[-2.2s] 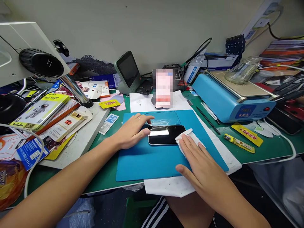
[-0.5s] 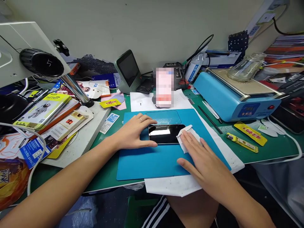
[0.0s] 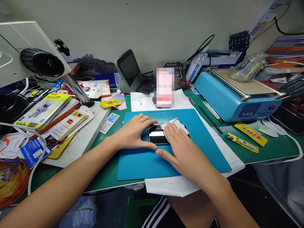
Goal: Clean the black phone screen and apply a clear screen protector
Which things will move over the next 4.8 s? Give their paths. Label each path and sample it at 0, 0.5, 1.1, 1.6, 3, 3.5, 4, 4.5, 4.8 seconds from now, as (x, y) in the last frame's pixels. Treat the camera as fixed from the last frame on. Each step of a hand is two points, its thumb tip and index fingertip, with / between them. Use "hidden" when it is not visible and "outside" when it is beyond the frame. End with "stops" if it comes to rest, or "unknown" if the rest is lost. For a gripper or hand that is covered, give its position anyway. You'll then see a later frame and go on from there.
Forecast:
white cleaning cloth: (175, 127) (164, 130) (174, 139) (191, 136) (186, 129) (186, 128) (191, 138) (195, 126) (236, 111)
left hand: (159, 149)/(160, 123) (155, 135)/(159, 119) (154, 136)/(159, 120) (155, 135)/(159, 121) (154, 134)/(159, 122) (155, 134)/(159, 121) stops
right hand: (156, 149)/(163, 126) (139, 159)/(147, 130) (160, 169)/(161, 140) (178, 155)/(179, 131) (168, 143)/(172, 125) (167, 142)/(170, 125) (177, 153)/(176, 135) (202, 138)/(194, 131) (232, 113)/(227, 110)

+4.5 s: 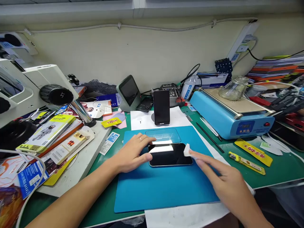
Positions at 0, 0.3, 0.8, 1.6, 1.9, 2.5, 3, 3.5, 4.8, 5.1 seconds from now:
white cleaning cloth: (188, 151) (223, 135) hidden hidden hidden (197, 144) stops
clear screen protector: (163, 136) (163, 136) (163, 136) (163, 136) (165, 136) (166, 134) (168, 147) (168, 150) (169, 154) (169, 155)
left hand: (154, 155)/(157, 141) (154, 156)/(158, 141) (151, 142)/(149, 133) (147, 141)/(146, 130) (148, 141)/(147, 131) (148, 139)/(146, 126) (154, 151)/(155, 140) (157, 165)/(158, 142) (157, 168)/(157, 145) (157, 168)/(156, 145)
right hand: (199, 159)/(191, 151) (224, 133)/(220, 129) (181, 132)/(176, 128) (173, 130)/(172, 127) (174, 131)/(173, 130) (176, 132)/(176, 126) (184, 153)/(174, 147) (182, 159)/(173, 144) (182, 163)/(173, 146) (182, 163)/(173, 146)

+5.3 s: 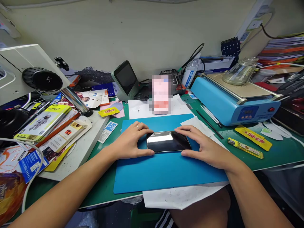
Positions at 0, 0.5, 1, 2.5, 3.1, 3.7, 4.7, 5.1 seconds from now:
white cleaning cloth: (197, 126) (197, 126) (197, 126) (197, 126) (197, 126) (197, 126) (184, 131) (178, 138)
right hand: (181, 150)/(173, 129) (181, 148)/(175, 126) (181, 148)/(174, 131) (179, 152)/(178, 141) (144, 164)/(147, 146) (162, 159)/(162, 142) (193, 132)/(191, 133) (187, 135)/(184, 136)

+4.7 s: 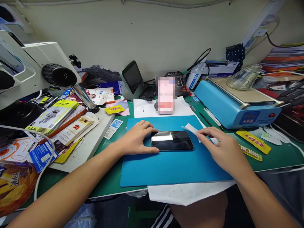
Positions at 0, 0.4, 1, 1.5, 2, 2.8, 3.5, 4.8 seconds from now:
white cleaning cloth: (192, 131) (187, 137) (186, 141) (186, 143) (177, 145) (160, 144) (156, 146) (187, 148)
left hand: (159, 153)/(160, 132) (160, 153)/(160, 132) (160, 153)/(160, 132) (159, 153)/(160, 132) (160, 153)/(160, 132) (159, 159)/(161, 133) (159, 154)/(160, 133) (160, 154)/(160, 132)
right hand: (197, 133)/(194, 134) (192, 135)/(188, 136) (191, 139)/(187, 141) (193, 143)/(189, 145) (183, 147)/(178, 149) (163, 149)/(160, 151) (156, 161)/(151, 148) (180, 165)/(184, 146)

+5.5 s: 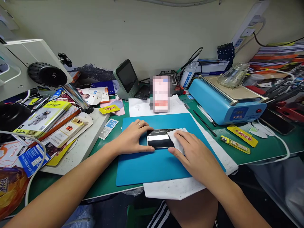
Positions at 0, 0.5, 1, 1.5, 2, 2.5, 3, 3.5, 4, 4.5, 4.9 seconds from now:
white cleaning cloth: (178, 139) (177, 137) (181, 143) (178, 138) (179, 140) (177, 136) (181, 143) (185, 142) (187, 143) (175, 133) (160, 135)
left hand: (155, 152)/(156, 131) (156, 151)/(156, 131) (155, 151)/(156, 131) (156, 151)/(156, 131) (156, 151)/(155, 131) (156, 151)/(155, 131) (156, 151)/(155, 131) (156, 150)/(155, 130) (155, 151)/(155, 131) (156, 150)/(155, 129) (148, 130)/(154, 125)
right hand: (169, 148)/(172, 135) (166, 147)/(170, 134) (167, 156)/(173, 141) (166, 142)/(171, 135) (167, 146)/(174, 137) (166, 139)/(172, 134) (170, 151)/(175, 140) (172, 151)/(177, 137) (172, 156)/(177, 139) (157, 153)/(161, 133) (140, 164)/(144, 136)

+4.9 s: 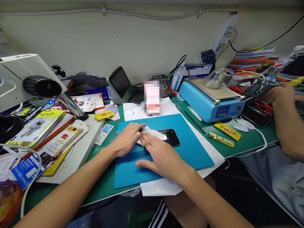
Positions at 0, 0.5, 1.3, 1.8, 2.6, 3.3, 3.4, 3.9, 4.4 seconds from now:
white cleaning cloth: (152, 135) (167, 142) (155, 134) (173, 138) (151, 137) (178, 140) (184, 137) (190, 130) (190, 130)
left hand: (141, 132)/(147, 126) (146, 139)/(148, 132) (145, 135)/(147, 126) (150, 151)/(148, 132) (149, 150)/(149, 127) (150, 153)/(149, 132) (150, 154)/(149, 132) (147, 150)/(148, 127) (145, 148)/(148, 129)
right hand: (135, 164)/(138, 137) (158, 165)/(156, 143) (137, 166)/(143, 134) (169, 155)/(162, 138) (141, 167)/(141, 138) (187, 143)/(175, 140) (192, 138)/(180, 136) (149, 144)/(148, 134) (135, 144)/(141, 135)

